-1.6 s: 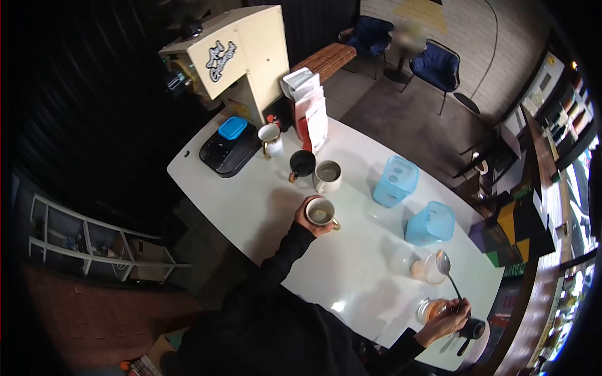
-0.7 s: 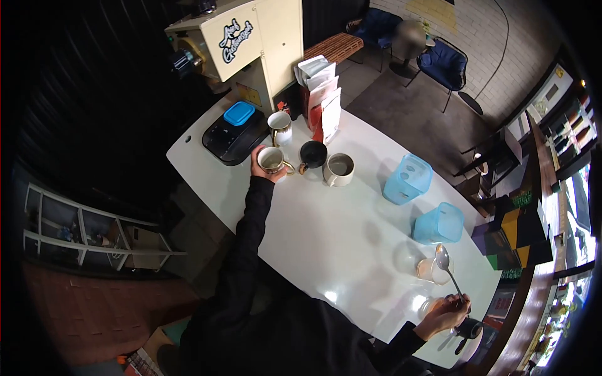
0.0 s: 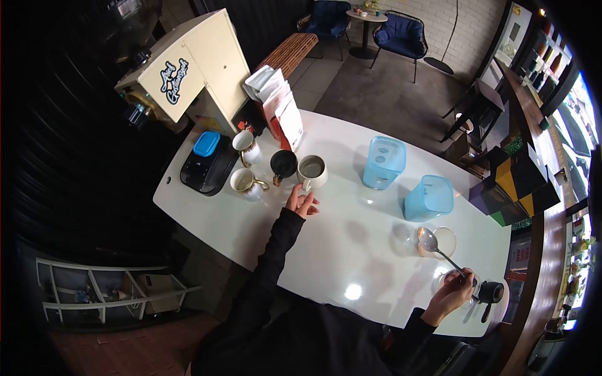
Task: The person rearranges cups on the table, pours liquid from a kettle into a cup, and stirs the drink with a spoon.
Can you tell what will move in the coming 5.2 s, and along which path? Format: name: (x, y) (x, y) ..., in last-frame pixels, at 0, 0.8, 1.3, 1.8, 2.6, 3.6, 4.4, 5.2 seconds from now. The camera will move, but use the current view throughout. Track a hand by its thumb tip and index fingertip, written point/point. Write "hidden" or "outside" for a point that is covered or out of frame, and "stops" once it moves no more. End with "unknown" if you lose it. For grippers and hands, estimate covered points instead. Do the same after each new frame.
cream ceramic mug: (312, 171) (351, 227) (351, 224) (325, 180) (318, 166) stops
black cup with wooden handle: (283, 164) (283, 164) (283, 164) (283, 164) (284, 164) (313, 215) (300, 197) (291, 184)
large silver spoon: (440, 252) (423, 252) (419, 252) (416, 247) (418, 248) (412, 255) (413, 254) (418, 250)
left hand: (311, 189)/(306, 182) (343, 240)/(340, 252) (339, 233)/(345, 241) (315, 185)/(322, 195) (290, 179)/(278, 173) (317, 232)/(297, 218) (313, 205)/(287, 180) (277, 155)/(256, 132)
right hand: (472, 270)/(466, 267) (464, 269)/(458, 266) (457, 266)/(447, 264) (455, 258)/(446, 257) (456, 261)/(446, 259) (454, 268)/(443, 266) (454, 269)/(444, 267) (455, 264)/(446, 262)

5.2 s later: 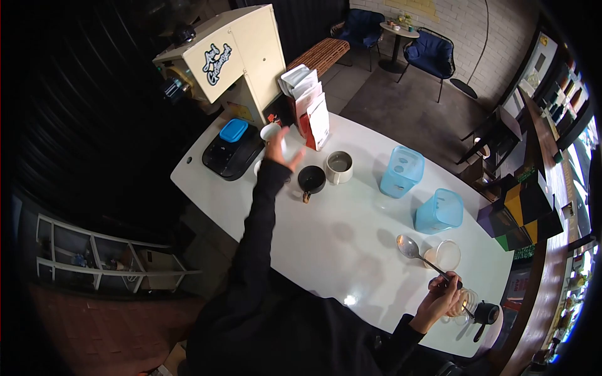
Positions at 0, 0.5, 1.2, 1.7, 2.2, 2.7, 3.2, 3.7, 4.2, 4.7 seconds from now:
tall white cup with gold trim: (271, 134) (276, 132) (325, 172) (382, 251) (385, 254) (384, 267) (387, 271) (409, 292) (415, 294) (416, 294)
large silver spoon: (423, 259) (426, 262) (434, 267) (436, 273) (422, 265) (459, 273) (452, 269) stops
black gooseneck kettle: (485, 314) (485, 314) (485, 314) (485, 314) (485, 314) (485, 314) (485, 314) (485, 314) (486, 313) (468, 342)
left hand: (304, 149)/(287, 125) (286, 143)/(268, 118) (340, 188)/(324, 148) (380, 259)/(396, 234) (386, 264)/(397, 238) (384, 275)/(399, 254) (388, 284)/(401, 259) (405, 307)/(426, 285) (411, 309)/(430, 286) (412, 309)/(431, 287)
right hand: (457, 276)/(450, 273) (459, 278)/(453, 275) (470, 290)/(461, 285) (470, 299)/(461, 291) (435, 295)/(435, 287) (477, 293)/(473, 288) (462, 279)/(465, 275) (471, 331)/(495, 322) (474, 326)/(499, 312) (456, 353)/(482, 345)

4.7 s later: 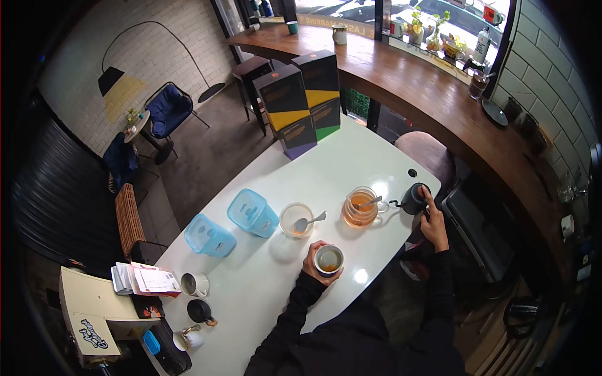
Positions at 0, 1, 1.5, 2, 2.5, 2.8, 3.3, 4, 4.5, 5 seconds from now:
black gooseneck kettle: (415, 199) (378, 231) (376, 225) (379, 227) (377, 226) (384, 224) (377, 221) (378, 225) (376, 222) (378, 218)
right hand: (424, 213)/(426, 182) (395, 253)/(374, 227) (391, 248)/(371, 223) (396, 250)/(373, 227) (394, 247)/(372, 224) (402, 246)/(379, 221) (395, 243)/(371, 219) (397, 246)/(371, 223) (397, 243)/(370, 220) (397, 240)/(371, 217)

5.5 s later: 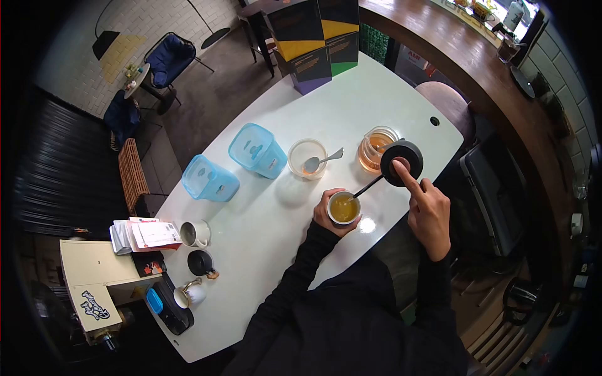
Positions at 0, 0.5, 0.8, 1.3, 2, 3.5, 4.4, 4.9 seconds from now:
tall white cup with gold trim: (343, 208) (343, 208) (343, 207) (344, 207) (344, 208) (344, 208) (325, 213) (315, 211)
black gooseneck kettle: (401, 164) (402, 163) (396, 173) (399, 174) (394, 173) (391, 183) (401, 183) (398, 177)
left hand: (361, 215)/(341, 189) (359, 213)/(341, 189) (361, 214)/(341, 189) (360, 214)/(341, 188) (361, 214)/(343, 188) (360, 214)/(343, 188) (342, 224)/(328, 193) (333, 222)/(317, 190)
right hand: (418, 193)/(397, 159) (418, 192)/(403, 156) (415, 196)/(404, 159) (416, 199)/(401, 164) (410, 199)/(395, 165) (404, 208)/(396, 172) (408, 200)/(417, 168) (412, 181)/(417, 165)

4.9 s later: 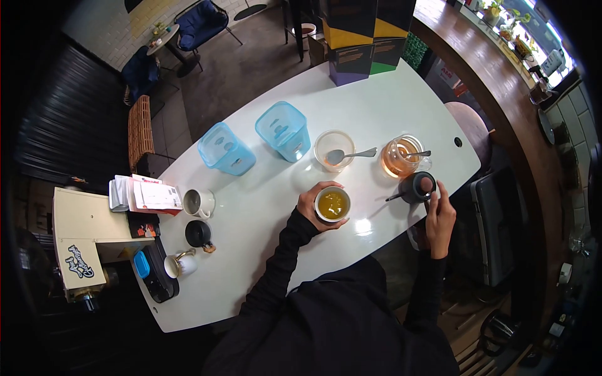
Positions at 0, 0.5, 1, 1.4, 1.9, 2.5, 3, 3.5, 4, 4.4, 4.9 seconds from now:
tall white cup with gold trim: (332, 204) (349, 206) stops
slim metal stirring spoon: (417, 154) (416, 154) (415, 149) (438, 156) (399, 194) (356, 205) (358, 212) (350, 209) (353, 200) (352, 210) (350, 207)
left hand: (347, 218)/(338, 184) (362, 217)/(355, 187) (362, 218)/(354, 187) stops
right hand: (429, 194)/(436, 181) (427, 146)/(434, 157) (431, 151)/(433, 158) (463, 163)/(458, 172) (433, 195)/(430, 205) (360, 205)/(365, 204) (359, 210)/(365, 210) (352, 210)/(351, 205) (360, 205)/(359, 199) (358, 212)/(358, 207) (356, 208)/(356, 205)

